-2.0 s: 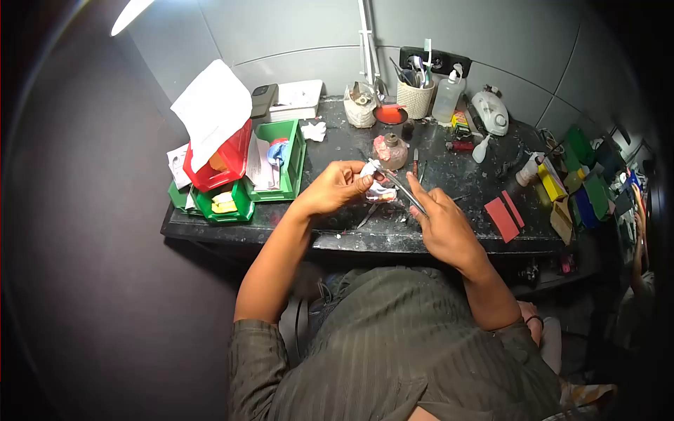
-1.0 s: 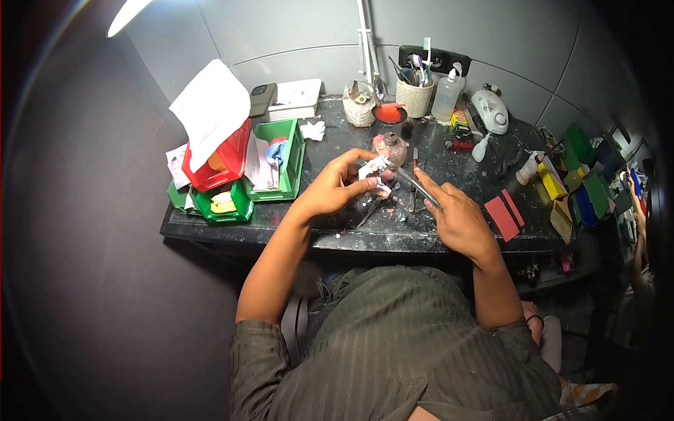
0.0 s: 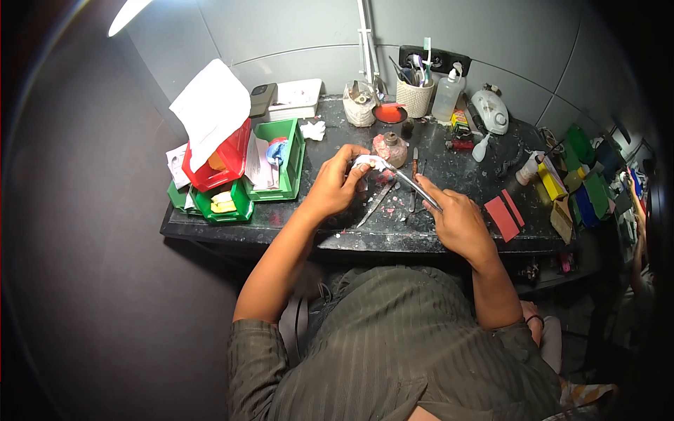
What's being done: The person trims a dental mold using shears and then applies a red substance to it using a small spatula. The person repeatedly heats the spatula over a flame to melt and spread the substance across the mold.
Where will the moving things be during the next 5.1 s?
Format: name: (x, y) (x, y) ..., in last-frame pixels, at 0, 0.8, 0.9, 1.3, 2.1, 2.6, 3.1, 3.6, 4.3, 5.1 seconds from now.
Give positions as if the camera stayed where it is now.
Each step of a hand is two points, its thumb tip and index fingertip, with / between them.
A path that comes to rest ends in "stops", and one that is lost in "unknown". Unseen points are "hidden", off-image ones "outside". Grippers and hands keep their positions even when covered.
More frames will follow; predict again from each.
white and pink dental mold: (370, 164) (374, 167) (374, 168) (374, 169) (375, 180) (368, 175) (368, 175) (366, 165) (369, 152) (368, 150)
left hand: (364, 166)/(367, 157) (368, 169)/(369, 160) (370, 171)/(370, 163) (372, 172)/(371, 163) (372, 183)/(373, 156) (371, 182)/(371, 169) (374, 183)/(372, 170) (365, 162)/(366, 157) (361, 162)/(364, 139) (366, 164)/(355, 146)
right hand: (432, 206)/(423, 177) (431, 205)/(420, 173) (431, 204)/(420, 174) (430, 206)/(420, 177) (439, 211)/(417, 180) (440, 211)/(418, 176) (442, 211)/(418, 176) (434, 205)/(423, 172) (423, 210)/(410, 187) (436, 205)/(417, 173)

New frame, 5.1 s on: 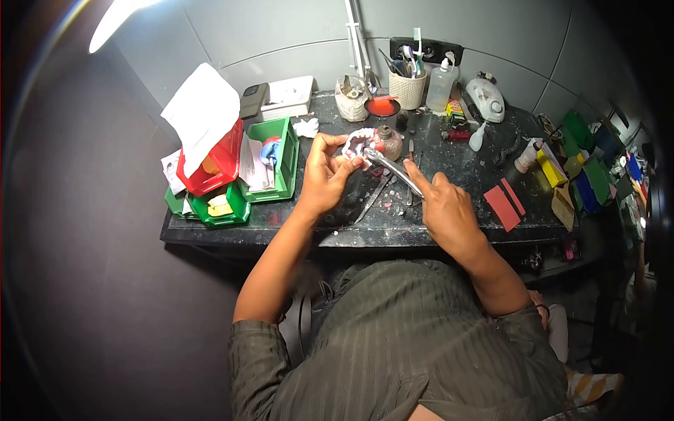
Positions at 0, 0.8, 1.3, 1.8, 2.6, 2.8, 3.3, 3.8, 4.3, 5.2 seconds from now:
white and pink dental mold: (360, 144) (339, 145) (339, 149) (339, 130) (327, 124) (333, 127) (332, 121) (329, 116) (329, 118) (341, 128)
metal shears: (398, 173) (465, 170) (458, 161) (454, 148) stops
wooden-handled wax spatula: (411, 157) (411, 157) (411, 157) (420, 178) (456, 87) (445, 98) (447, 106) (442, 107) (444, 107) (444, 99)
left hand: (359, 159)/(346, 141) (341, 148)/(329, 129) (332, 140)/(333, 140) (329, 124)/(336, 118) (347, 138)/(325, 113) (351, 140)/(327, 115) (353, 139)/(324, 114) (351, 137)/(316, 110) (354, 136)/(315, 111) (352, 143)/(340, 113)
right hand: (433, 197)/(411, 165) (476, 190)/(482, 176) (461, 178)/(472, 169) (411, 166)/(414, 160) (442, 90)/(443, 88) (437, 98)/(436, 97) (436, 101)/(433, 103) (433, 103)/(430, 106) (434, 103)/(431, 106) (433, 99)/(432, 97)

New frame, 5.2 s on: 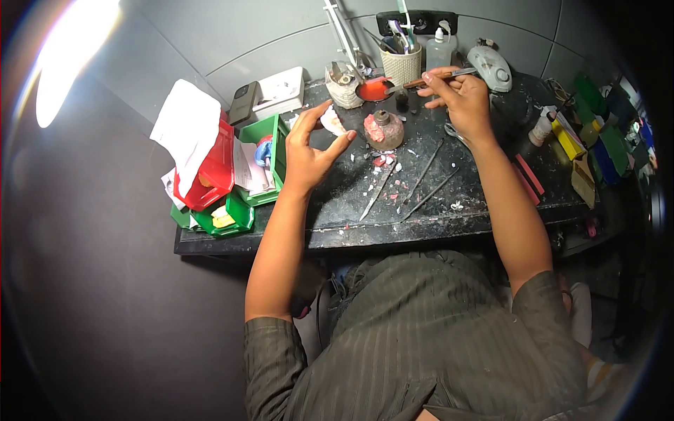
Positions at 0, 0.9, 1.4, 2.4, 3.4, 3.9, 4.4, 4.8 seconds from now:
white and pink dental mold: (332, 121) (339, 126) (346, 133) (349, 136) (349, 137) (350, 136) (346, 130) (344, 128)
wooden-handled wax spatula: (430, 80) (426, 87) (406, 99) (397, 108) (401, 107) stops
left hand: (347, 135)/(329, 104) (352, 143)/(339, 116) (355, 147)/(346, 124) (359, 152)/(350, 125) (359, 154)/(350, 126) (358, 152)/(350, 126) (354, 147)/(344, 119) (353, 144)/(338, 121)
right hand: (428, 75)/(427, 73) (429, 79)/(426, 81) (414, 91)/(408, 90) (399, 105)/(395, 102) (398, 107)/(394, 103) (397, 110)/(394, 105) (399, 114)/(395, 110) (401, 112)/(397, 109)

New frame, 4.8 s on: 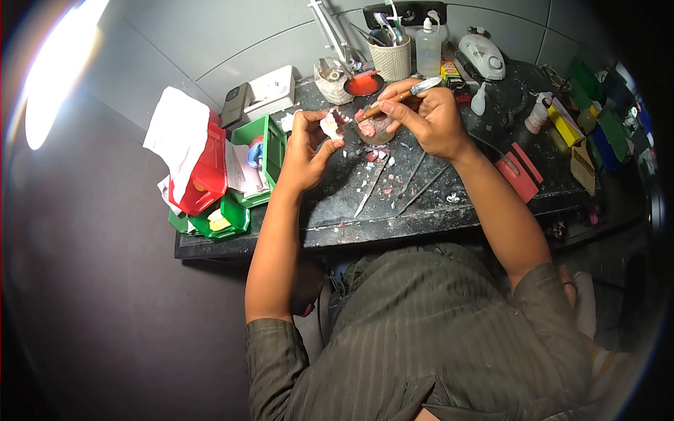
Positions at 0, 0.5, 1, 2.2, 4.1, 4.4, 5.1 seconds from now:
wooden-handled wax spatula: (392, 101) (394, 100) (412, 86) (390, 104) (391, 103) (400, 94) (418, 74)
right hand: (388, 106)/(384, 103) (391, 102)/(386, 101) (412, 80)/(409, 77) (392, 101)/(387, 98) (391, 101)/(385, 100) unknown

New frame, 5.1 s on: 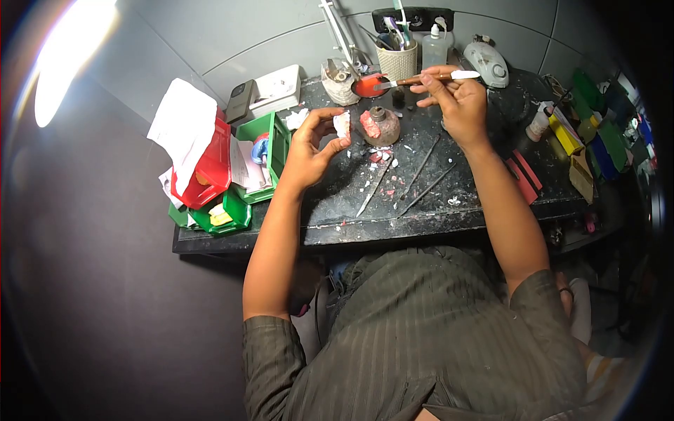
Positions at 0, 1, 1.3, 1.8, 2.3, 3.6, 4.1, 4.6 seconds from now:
wooden-handled wax spatula: (425, 79) (397, 100) (395, 102) (411, 84) (424, 86) (395, 100) (392, 104) (392, 105)
right hand: (423, 78)/(421, 74) (400, 98)/(395, 94) (398, 97)/(393, 96) (413, 81)/(410, 79) (425, 77)/(422, 76) (401, 92)/(396, 92) stops

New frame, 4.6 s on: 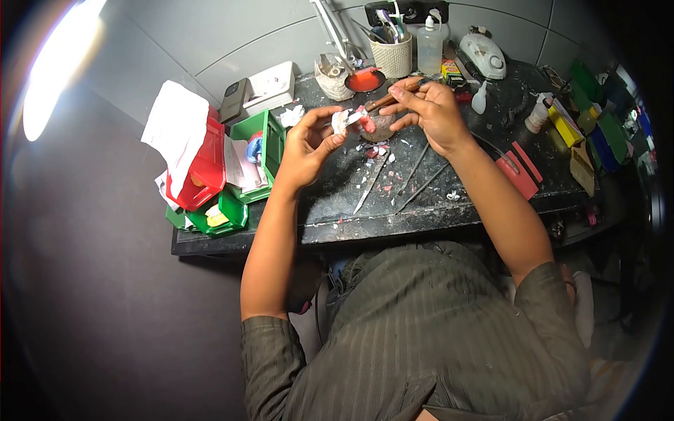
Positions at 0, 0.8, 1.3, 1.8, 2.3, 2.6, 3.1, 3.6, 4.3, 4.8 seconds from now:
wooden-handled wax spatula: (386, 99) (403, 82) (418, 80) (392, 97) (393, 95) (393, 97) (390, 100) (403, 88) (392, 93) (390, 97)
right hand: (396, 88)/(391, 91) (407, 76)/(403, 74) (423, 68)/(420, 69) (393, 93)/(390, 91) (391, 93)/(391, 91) (391, 93)/(391, 91) (386, 99)/(386, 97) (396, 88)/(393, 86) stops

